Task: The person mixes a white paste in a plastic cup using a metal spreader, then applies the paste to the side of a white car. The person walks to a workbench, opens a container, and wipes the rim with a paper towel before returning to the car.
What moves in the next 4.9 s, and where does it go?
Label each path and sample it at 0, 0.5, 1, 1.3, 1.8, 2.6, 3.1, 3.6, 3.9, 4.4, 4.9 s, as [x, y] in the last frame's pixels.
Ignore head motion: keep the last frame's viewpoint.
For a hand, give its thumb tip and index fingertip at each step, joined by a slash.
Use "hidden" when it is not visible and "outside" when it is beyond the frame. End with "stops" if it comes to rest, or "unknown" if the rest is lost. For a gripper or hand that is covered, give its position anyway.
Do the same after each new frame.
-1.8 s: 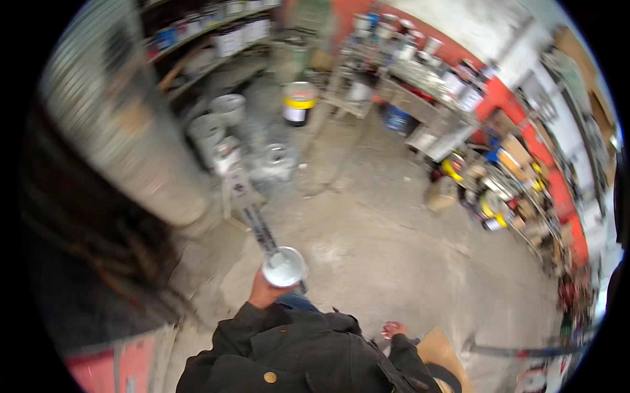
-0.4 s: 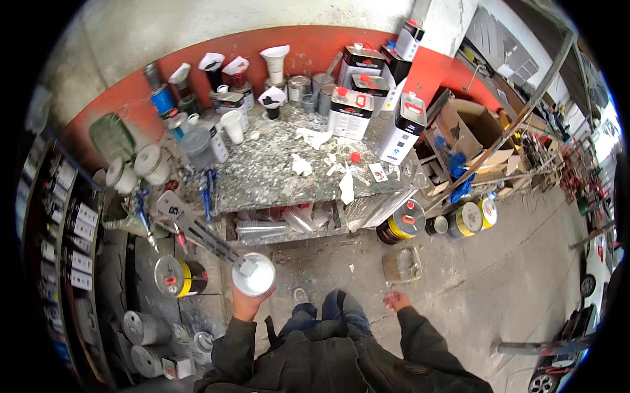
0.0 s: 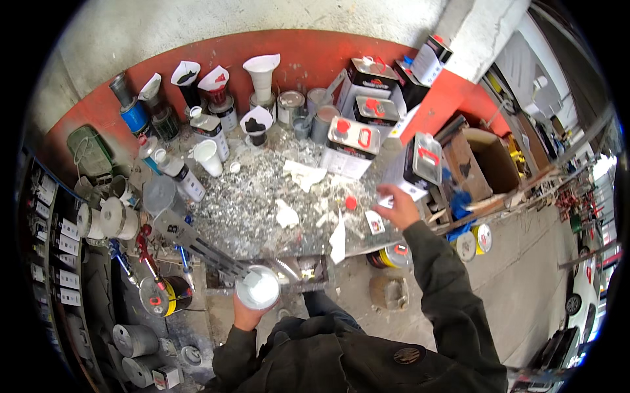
plastic cup of white paste with metal mixing stick: [257, 288] [254, 259] [263, 221] [286, 180] [336, 152] [336, 140] stops
black and white rectangular can with red cap: [349, 149] [345, 151] [364, 152] stops
left hand: [278, 302]/[255, 273] [279, 272]/[254, 248] [281, 241]/[264, 218] [296, 201]/[284, 179] [337, 173]/[333, 151] [337, 160]/[336, 139] [336, 161]/[331, 142] [333, 161]/[328, 140] [335, 159]/[328, 140] [333, 158]/[322, 141] [324, 171]/[309, 154]
right hand: [375, 210]/[379, 191] [363, 161]/[357, 124] [390, 156]/[373, 125] [398, 154]/[381, 125] stops

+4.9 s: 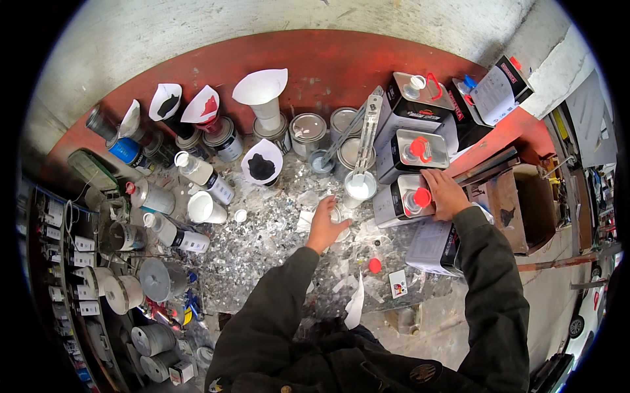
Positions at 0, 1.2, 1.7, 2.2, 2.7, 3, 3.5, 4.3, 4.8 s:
white paper towel: hidden hidden [296, 313] [296, 313] [296, 313] [296, 313] [296, 313] [327, 349] [330, 350]
left hand: [349, 223]/[332, 198] [216, 317]/[216, 312] [196, 319]/[201, 327] [196, 322]/[198, 322] [245, 341]/[247, 336] [282, 325]/[288, 319] [285, 319]/[288, 307] [330, 359]/[337, 350] [325, 360]/[332, 350]
right hand: [436, 214]/[424, 171] [434, 248]/[437, 245] [319, 309]/[334, 313] [298, 296]/[304, 298] [308, 334]/[313, 335] [310, 363]/[313, 360] [332, 381]/[334, 379] [333, 371]/[335, 364] [350, 370]/[346, 368]

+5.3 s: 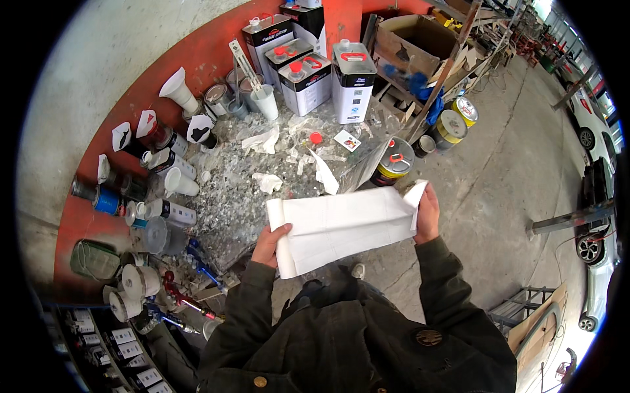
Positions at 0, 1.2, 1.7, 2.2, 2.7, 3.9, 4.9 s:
white paper towel: [345, 228] [363, 229] [341, 192] [349, 177] [383, 207] [357, 205] [365, 204]
left hand: [288, 226]/[293, 219] [317, 258]/[302, 236] [340, 185]/[350, 183] [335, 187]/[343, 184] [361, 194]/[370, 196] [340, 198]/[327, 182] [363, 204]/[360, 193]
right hand: [415, 188]/[406, 183] [382, 208]/[361, 207] [380, 247]/[382, 223] [370, 189]/[362, 186] [400, 167]/[386, 165] [393, 202]/[389, 196] [380, 212]/[386, 186]

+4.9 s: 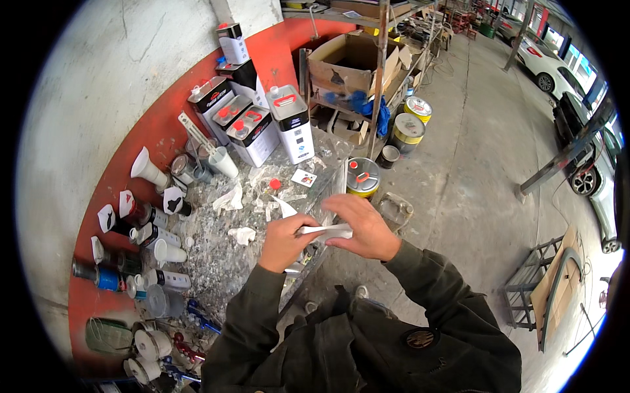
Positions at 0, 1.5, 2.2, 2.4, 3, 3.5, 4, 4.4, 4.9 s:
white paper towel: [326, 232] [318, 250] [323, 251] [326, 259] [309, 245] [324, 235] [368, 179] [337, 235] [318, 227]
left hand: [318, 232]/[313, 224] [282, 255]/[284, 257] [291, 272]/[295, 278] [291, 275]/[294, 283] [297, 260]/[301, 270] [284, 273]/[268, 257] [349, 190]/[344, 176] [314, 239]/[310, 231] [290, 244]/[290, 234]
right hand: [336, 236]/[333, 211] [341, 221]/[343, 221] [347, 228]/[349, 227] [350, 236]/[353, 235] [329, 241]/[335, 242] [347, 201]/[347, 195] [431, 160]/[397, 133] [356, 210]/[352, 212] [351, 198]/[341, 196]

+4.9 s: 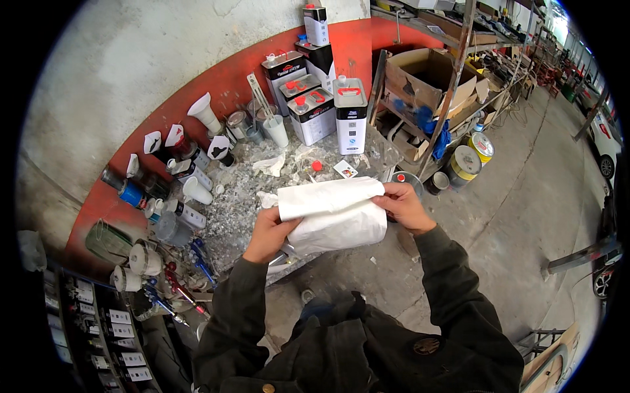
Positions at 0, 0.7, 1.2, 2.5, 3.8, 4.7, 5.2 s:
white paper towel: [333, 214] [313, 186] [284, 230] [314, 227] [350, 213] [365, 151] [372, 120]
round metal can with blue label: [155, 209] [155, 209] [155, 209] [158, 213] [287, 171] [296, 177] [285, 172]
red cap with clear plastic spout: hidden hidden hidden [148, 207] [282, 165] [289, 158] [350, 99]
left hand: [301, 219]/[305, 210] [257, 180]/[262, 166] [278, 206]/[273, 200] [147, 207]/[146, 203] [285, 174]/[281, 156] [294, 192]/[294, 162] [283, 195]/[285, 154]
right hand: [374, 200]/[366, 194] [373, 165]/[362, 171] [328, 175]/[318, 177] [317, 214]/[316, 208] [353, 186]/[347, 193] [299, 159]/[289, 155] [359, 101]/[358, 92]

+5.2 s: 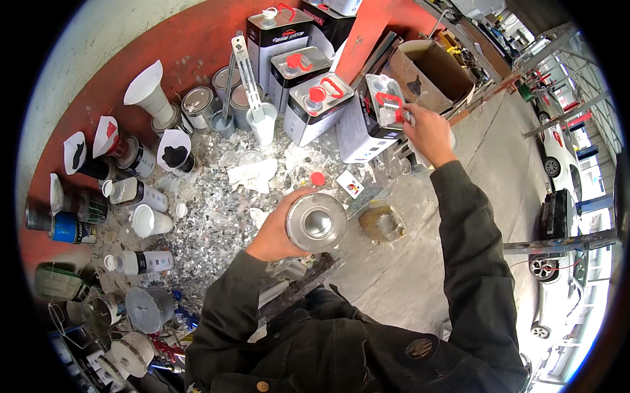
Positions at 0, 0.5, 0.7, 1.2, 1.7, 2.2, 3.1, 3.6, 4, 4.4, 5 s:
white paper towel: [421, 155] [422, 154] [414, 156] [408, 212] [436, 241] [409, 266] [308, 300] [286, 308] [313, 320] [347, 324] [412, 309]
round metal can with blue label: [316, 222] [309, 214] [305, 214] [313, 221] [339, 227] [348, 256] outside [101, 390] [108, 378] hidden hidden
red cap with clear plastic spout: [395, 116] [393, 110] [384, 117] [366, 178] [401, 206] [375, 249] [210, 391] hidden hidden hidden hidden
left hand: [317, 255]/[312, 192] [316, 249]/[298, 191] [315, 249]/[291, 189] [322, 248]/[290, 187] [334, 246]/[302, 198] [341, 265]/[341, 226] outside/[193, 389] [104, 390]/outside outside [306, 349]/[292, 331] [413, 299]/[403, 298]
right hand: [408, 123]/[409, 112] [407, 117]/[406, 106] [397, 126]/[396, 113] [379, 195]/[376, 182] [415, 227]/[412, 216] [385, 260]/[390, 246] [276, 284]/[279, 288] [258, 283]/[265, 290] [300, 293]/[292, 301] [356, 305]/[336, 305] [425, 314]/[421, 294]

